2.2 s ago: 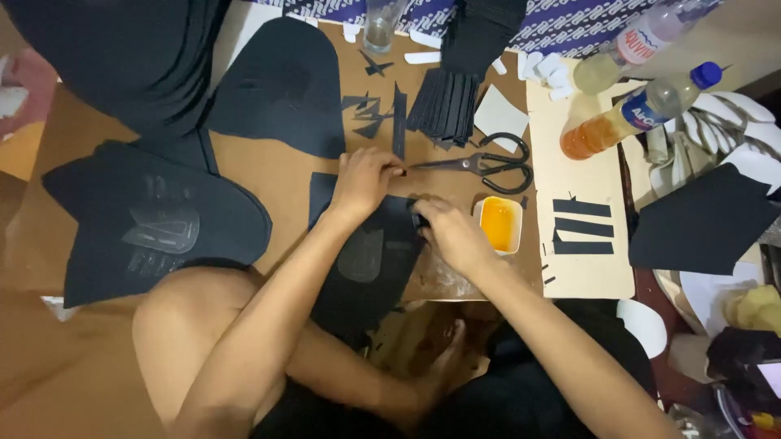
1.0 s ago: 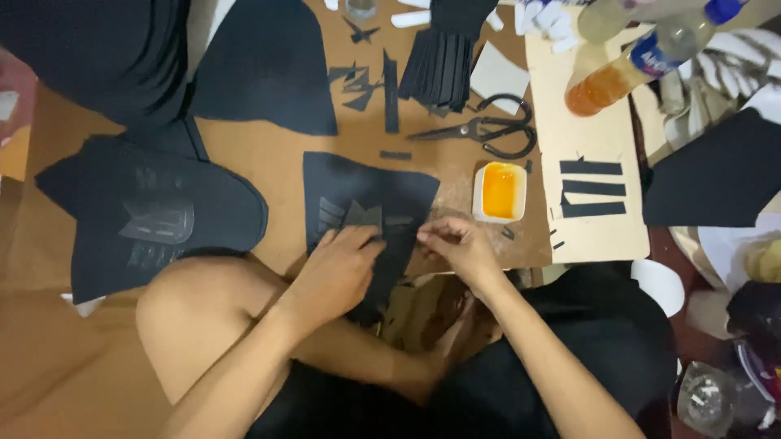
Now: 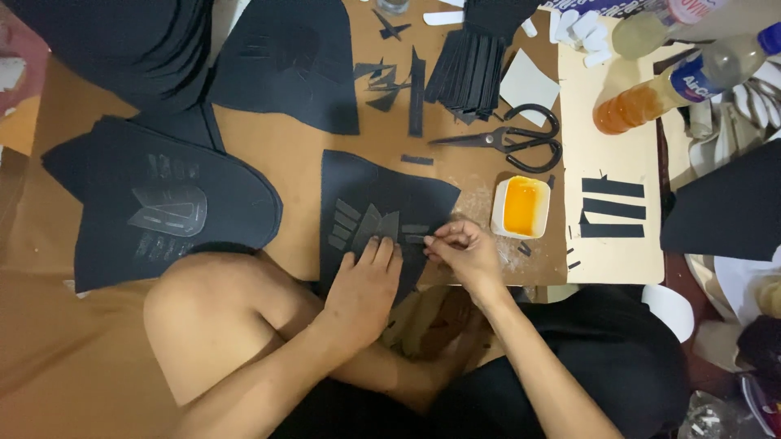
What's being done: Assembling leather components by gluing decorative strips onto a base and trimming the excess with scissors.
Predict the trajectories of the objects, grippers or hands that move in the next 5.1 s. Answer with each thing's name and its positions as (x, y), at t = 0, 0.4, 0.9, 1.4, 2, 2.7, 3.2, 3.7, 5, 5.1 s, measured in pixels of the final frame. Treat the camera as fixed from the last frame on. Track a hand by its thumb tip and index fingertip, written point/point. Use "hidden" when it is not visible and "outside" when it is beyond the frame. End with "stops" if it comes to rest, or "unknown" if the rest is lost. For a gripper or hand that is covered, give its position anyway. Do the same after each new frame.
left hand: (380, 301)/(396, 251) (386, 303)/(398, 251) (404, 299)/(403, 243) (407, 310)/(408, 247) (408, 306)/(404, 244) (409, 307)/(405, 245) (412, 307)/(404, 244) (410, 306)/(406, 244) (414, 285)/(404, 248) (416, 283)/(404, 248)
right hand: (427, 239)/(437, 233) (423, 240)/(433, 234) (426, 240)/(433, 235) (425, 239)/(434, 232) (425, 239)/(433, 233) (433, 241)/(443, 238) (417, 236)/(437, 243) (415, 241)/(433, 246) (423, 272)/(419, 229) (415, 277)/(417, 234)

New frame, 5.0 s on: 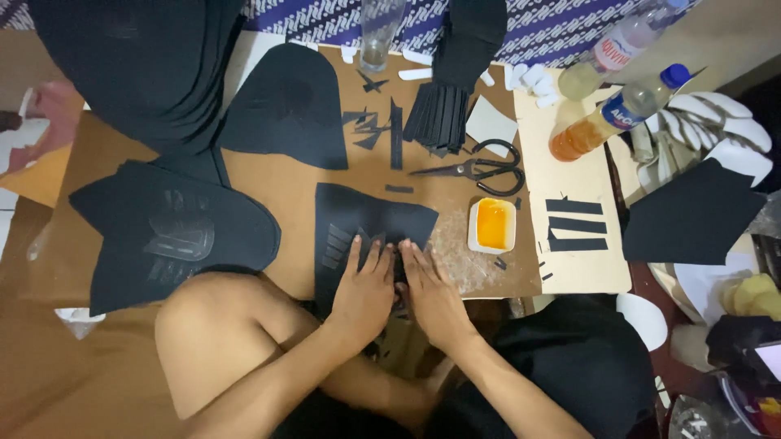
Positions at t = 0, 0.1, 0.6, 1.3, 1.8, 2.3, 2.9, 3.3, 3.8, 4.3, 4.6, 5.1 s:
black-handled scissors: (469, 168) (469, 168) (469, 168) (471, 168) (485, 154) (456, 297) (438, 298) (438, 295) (440, 297) (492, 228) (499, 165) (472, 175)
short black leather strip: (399, 189) (399, 189) (395, 185) (390, 184) (390, 183) (404, 196) (425, 209) (424, 207) (427, 210) (404, 209) (390, 208) (404, 224)
left hand: (400, 295)/(390, 263) (402, 293)/(391, 263) (383, 243)/(389, 229) (387, 182)/(384, 182) (378, 188)/(383, 183) (395, 197)/(399, 203) (419, 207)/(419, 216) (420, 206)/(421, 215) (425, 207)/(425, 218) (378, 184)/(374, 190) (384, 205)/(388, 209) (398, 223)/(398, 220)
right hand: (408, 283)/(401, 242) (401, 288)/(400, 248) (405, 187)/(405, 173) (485, 166)/(478, 153) (506, 167)/(510, 133) (450, 309)/(446, 320) (427, 302)/(425, 306) (424, 302)/(432, 317) (428, 300)/(422, 311) (483, 247)/(494, 238) (513, 187)/(508, 154) (489, 188)/(484, 163)

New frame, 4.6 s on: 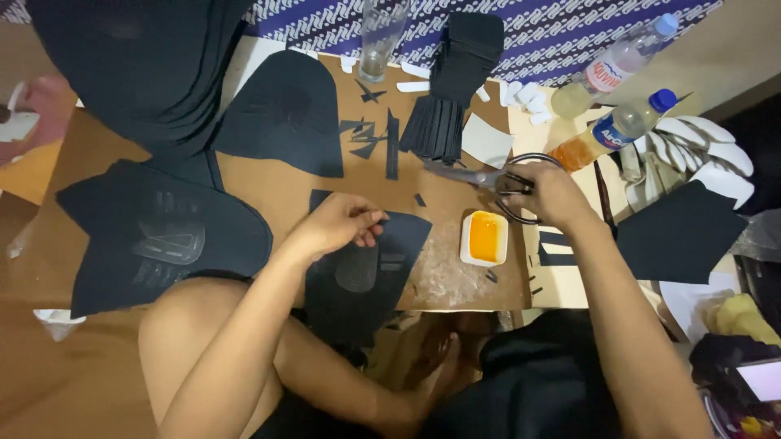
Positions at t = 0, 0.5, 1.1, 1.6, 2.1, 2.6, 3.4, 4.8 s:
black-handled scissors: (492, 179) (466, 188) stops
short black leather strip: (383, 218) (397, 234) (407, 270) (406, 287) (394, 289) (395, 281) hidden (401, 236)
small black leather offcut: (420, 200) (420, 200) (420, 200) (420, 200) (420, 200) (420, 200) (418, 201) (391, 299)
left hand: (377, 215)/(381, 219) (391, 234)/(391, 231) (403, 270)/(401, 268) (365, 292)/(374, 287) (359, 321)/(375, 296) (390, 294)/(392, 279) (353, 249)/(361, 243) (378, 293)/(377, 296)
right hand: (505, 202)/(501, 169) (481, 201)/(478, 177) (410, 274)/(420, 254) (419, 288)/(421, 274) (402, 289)/(414, 274) (407, 280)/(416, 268) (422, 203)/(426, 192) (401, 303)/(413, 287)

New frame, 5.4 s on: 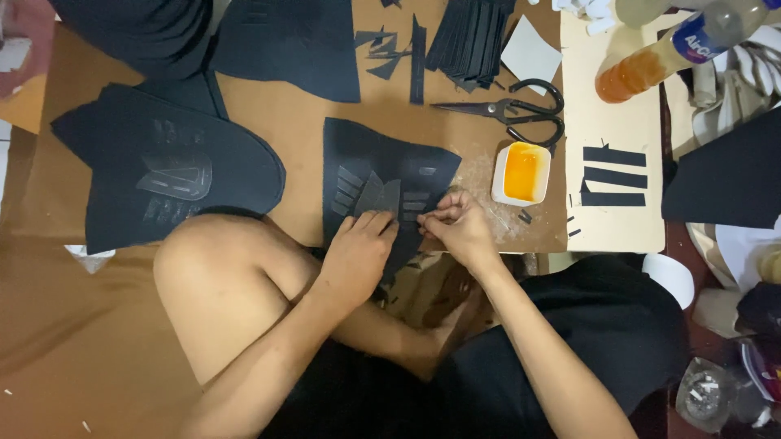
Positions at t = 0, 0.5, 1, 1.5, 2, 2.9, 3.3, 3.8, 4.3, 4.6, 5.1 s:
short black leather strip: (427, 171) (427, 171) (427, 171) (427, 171) (427, 171) (427, 171) (427, 171) (430, 175) (416, 233) stops
left hand: (380, 246)/(394, 226) (388, 245)/(403, 222) (395, 245)/(407, 221) (395, 246)/(407, 221) (396, 245)/(408, 220) (402, 244)/(410, 211) (404, 247)/(409, 210) (387, 240)/(397, 205) (416, 242)/(413, 233) (413, 235)/(411, 234) (385, 246)/(393, 238)
right hand: (426, 221)/(441, 207) (423, 224)/(437, 211) (425, 222)/(439, 214) (428, 217)/(445, 212) (427, 216)/(444, 214) (420, 225)/(418, 202) (427, 219)/(427, 210) (431, 179)/(434, 164) (424, 245)/(429, 210) (423, 238)/(440, 209) (427, 236)/(445, 220)

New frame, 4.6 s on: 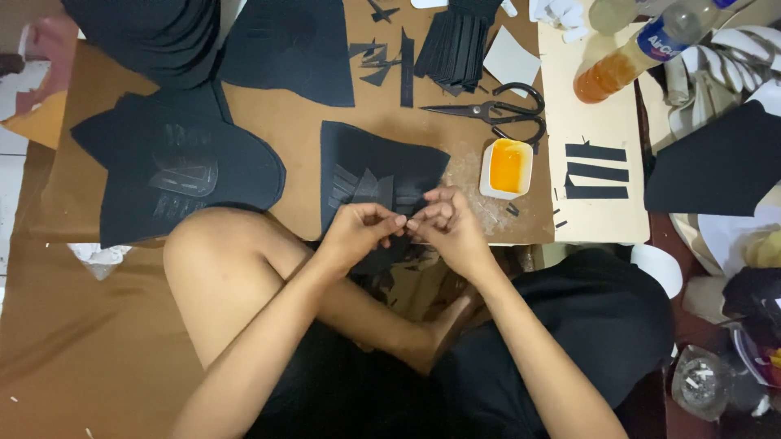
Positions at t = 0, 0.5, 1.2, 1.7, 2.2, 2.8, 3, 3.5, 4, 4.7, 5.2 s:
left hand: (403, 221)/(402, 221) (378, 235)/(387, 228) (376, 249)/(392, 228) (381, 249)/(397, 223) (387, 252)/(400, 228) (393, 250)/(402, 226) (393, 251)/(404, 224) (392, 264)/(403, 228) (409, 261)/(400, 214) (324, 180)/(313, 165) (350, 179)/(320, 166)
right hand: (414, 225)/(428, 198) (419, 226)/(435, 212) (409, 221)/(426, 215) (407, 221)/(423, 215) (413, 216)/(429, 211) (421, 210)/(432, 214) (423, 208)/(441, 211) (414, 211)/(432, 214) (415, 200)/(426, 186) (342, 228)/(384, 168) (427, 189)/(451, 159)

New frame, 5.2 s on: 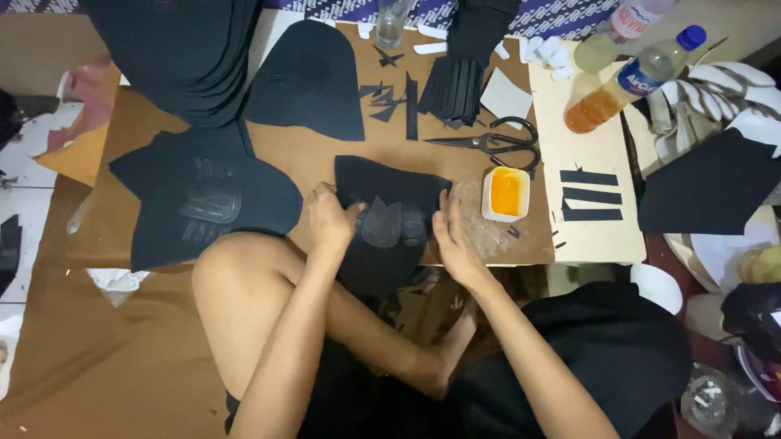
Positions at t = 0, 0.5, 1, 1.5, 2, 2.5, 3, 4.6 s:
black leather base panel with decorative strips: (383, 223) (397, 197) (404, 216) (394, 208) stops
short black leather strip: (412, 224) hidden hidden hidden hidden hidden (363, 204) hidden
short black leather strip: (411, 240) hidden hidden hidden hidden hidden (366, 189) hidden
small black leather offcut: (412, 233) hidden hidden hidden hidden hidden (365, 196) hidden
left hand: (361, 206)/(333, 194) (390, 189)/(400, 170) (398, 170)/(407, 148) (395, 232)/(367, 194) (401, 239)/(368, 196) (399, 240)/(367, 196) (385, 241)/(344, 200) (403, 228)/(386, 191)
right hand: (434, 213)/(455, 185) (448, 210)/(524, 124) (425, 232)/(441, 221) (412, 224)/(415, 190) (399, 230)/(420, 188) (391, 238)/(419, 193) (398, 237)/(423, 196) (407, 226)/(423, 177)

